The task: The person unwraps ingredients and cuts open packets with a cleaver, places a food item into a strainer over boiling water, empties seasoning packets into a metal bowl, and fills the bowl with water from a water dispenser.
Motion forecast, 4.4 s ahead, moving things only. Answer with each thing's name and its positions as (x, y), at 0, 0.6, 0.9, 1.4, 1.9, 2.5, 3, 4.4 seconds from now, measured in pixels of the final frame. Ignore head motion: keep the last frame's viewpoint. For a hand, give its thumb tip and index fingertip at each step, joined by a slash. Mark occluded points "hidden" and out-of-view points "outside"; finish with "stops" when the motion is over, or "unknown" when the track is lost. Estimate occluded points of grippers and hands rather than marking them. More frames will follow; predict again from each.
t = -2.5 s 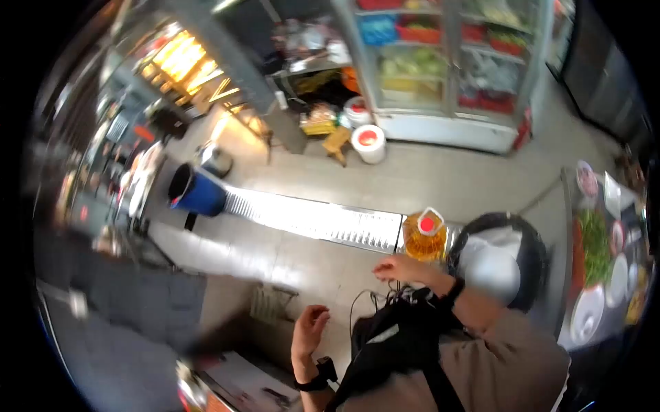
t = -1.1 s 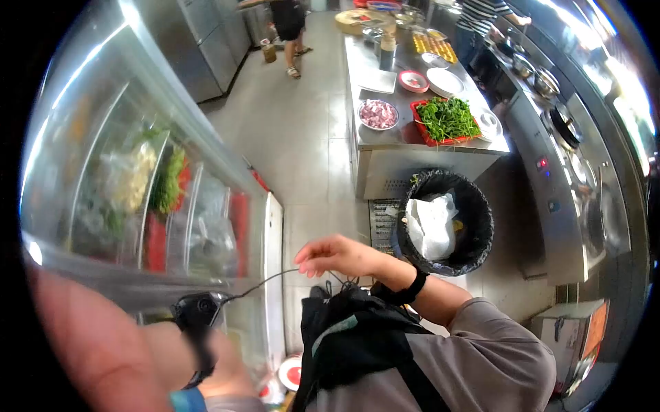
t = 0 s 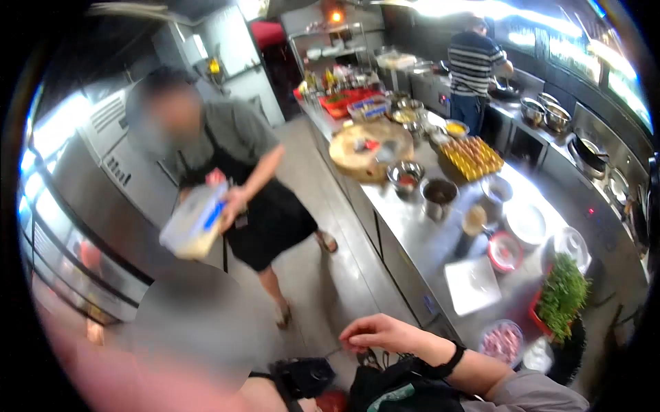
red seasoning packet: (371, 144) (371, 144) (371, 144) (371, 137) (356, 140) (359, 146) (369, 150) (369, 151)
cleaver with wooden handle: (385, 156) (385, 156) (385, 156) (385, 156) (385, 156) (385, 156) (388, 148) (364, 142)
left hand: (238, 336)/(228, 302) (288, 85)/(287, 74) (342, 102)/(345, 101) (365, 135)/(367, 133) (357, 135)/(358, 135) (359, 140)/(359, 140) (369, 144)/(372, 141) (363, 149)/(368, 147)
right hand: (353, 340)/(343, 340) (362, 180)/(361, 181) (358, 152)/(360, 152) (368, 137)/(374, 135) (359, 133)/(360, 135) (363, 140)/(363, 142) (375, 150)/(382, 148) (350, 138)/(357, 136)

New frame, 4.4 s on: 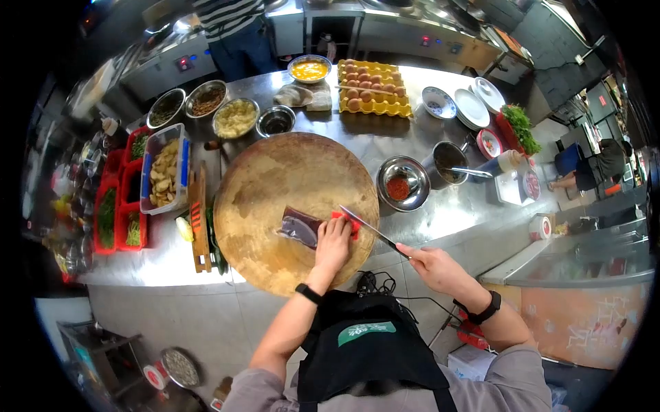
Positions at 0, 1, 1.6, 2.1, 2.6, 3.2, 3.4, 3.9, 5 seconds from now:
red seasoning packet: (349, 226) (351, 229) (351, 233) (418, 207) (431, 193) (427, 185) stops
cleaver with wooden handle: (375, 232) (349, 171) (340, 182) stops
left hand: (349, 238)/(349, 224) (342, 225)/(342, 212) (344, 229)/(346, 222) (422, 205)/(418, 196) (430, 191)/(431, 190) (427, 186)/(432, 192) (425, 187)/(429, 192) (416, 186)/(420, 188) (418, 189)/(420, 190)
right hand: (415, 262)/(401, 246) (383, 215)/(371, 199) (382, 223)/(376, 205) (435, 214)/(422, 202) (444, 197)/(438, 196) (431, 188)/(437, 199) (430, 188)/(437, 196) (424, 187)/(429, 193) (421, 184)/(424, 187)

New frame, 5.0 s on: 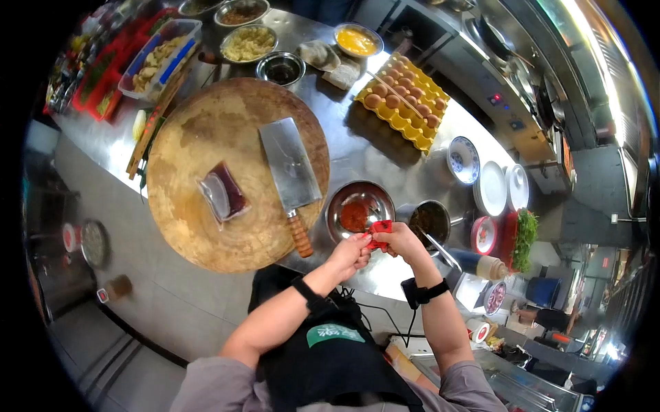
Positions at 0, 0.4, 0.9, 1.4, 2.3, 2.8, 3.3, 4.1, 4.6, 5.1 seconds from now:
red seasoning packet: (381, 234) (378, 233) (380, 234) (379, 233) (376, 224) (377, 221) (379, 230) (371, 237) (368, 233) (380, 249)
left hand: (369, 236)/(370, 239) (367, 234)/(366, 237) (371, 234)/(371, 239) (371, 232)/(368, 237) (367, 227)/(369, 234) (368, 226)/(372, 233) (368, 230)/(371, 236) (365, 234)/(366, 241) (364, 230)/(367, 240) (346, 251)/(344, 251)
right hand: (375, 233)/(377, 239) (375, 227)/(376, 238) (371, 232)/(373, 235) (379, 222)/(378, 231) (375, 226)/(376, 238) (377, 227)/(378, 239) (377, 226)/(378, 236) (374, 226)/(378, 228) (366, 227)/(368, 232) (382, 247)/(389, 244)

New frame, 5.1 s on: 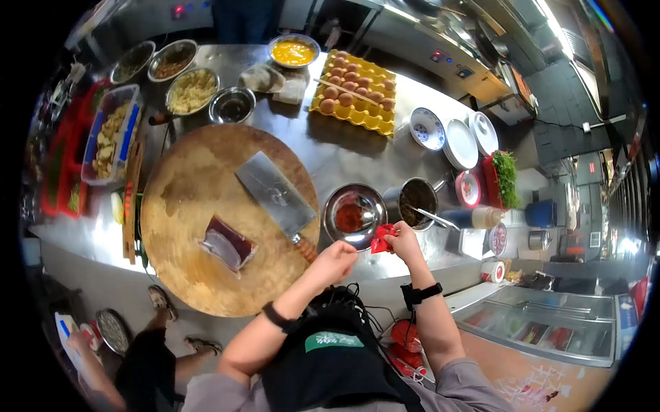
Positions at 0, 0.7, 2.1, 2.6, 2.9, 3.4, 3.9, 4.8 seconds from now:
red seasoning packet: (383, 239) (537, 223) hidden hidden hidden hidden hidden hidden
clear packet of dark sauce: (228, 245) (231, 238) (234, 234) (213, 235) (277, 292) (299, 280) stops
cleaver with wooden handle: (279, 201) (279, 201) (285, 205) (299, 227) (350, 278) (341, 256) (326, 258) (325, 266)
left hand: (358, 255)/(356, 255) (298, 281)/(292, 266) (242, 277)/(237, 282) (212, 284)/(212, 285) (283, 329)/(281, 328) (308, 289)/(304, 286) (305, 284)/(301, 281) (304, 281)/(295, 283)
right hand: (384, 237)/(389, 232) (541, 224)/(543, 218) (314, 270)/(313, 250) (326, 296)/(332, 283) (357, 327)/(361, 316) (341, 314)/(337, 316) (317, 308)/(314, 308) (311, 310)/(310, 312)

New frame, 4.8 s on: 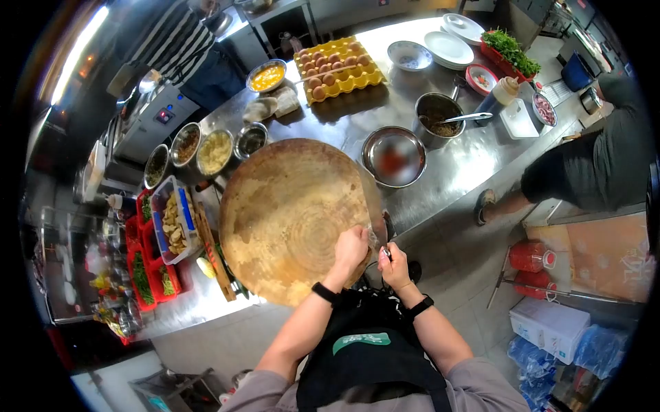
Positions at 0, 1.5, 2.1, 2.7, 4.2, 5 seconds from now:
clear packet of dark sauce: (378, 235) (375, 248) (384, 276) (448, 205) (417, 163) (416, 162)
cleaver with wooden handle: (374, 206) (371, 195) (313, 194) stops
left hand: (367, 229)/(362, 236) (371, 246)/(367, 246) (375, 291)/(367, 289) (437, 185)/(439, 184) (403, 152)/(398, 152) (402, 153)/(398, 153)
right hand: (382, 250)/(384, 255) (374, 228)/(381, 227) (356, 232)/(350, 216) (452, 191)/(441, 200) (429, 147)/(424, 160) (428, 146)/(425, 160)

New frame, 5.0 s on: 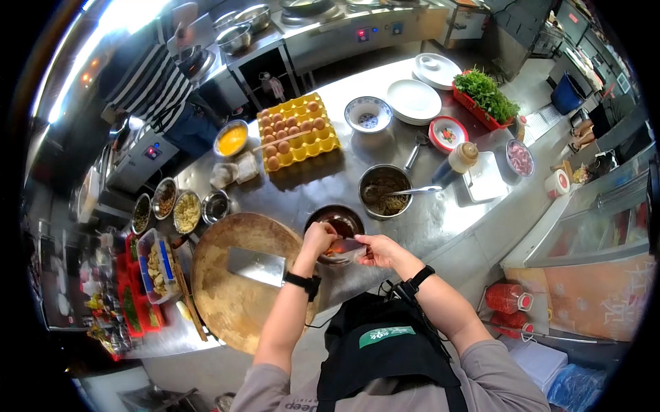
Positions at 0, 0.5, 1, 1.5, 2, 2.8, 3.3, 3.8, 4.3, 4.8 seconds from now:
left hand: (336, 237)/(334, 236) (335, 237)/(333, 235) (333, 233)/(331, 232) (329, 230)/(330, 230) (329, 228)/(330, 229) (330, 230)/(329, 231) (329, 232)/(323, 234) (326, 228)/(320, 228) (332, 228)/(325, 228) (326, 223)/(321, 225)
right hand: (358, 235)/(355, 248) (356, 235)/(354, 247) (348, 241)/(352, 252) (345, 239)/(348, 249) (343, 239)/(346, 250) (338, 244)/(340, 253) (345, 240)/(345, 247) (345, 240)/(344, 247) (343, 242)/(343, 249) (346, 237)/(348, 246)

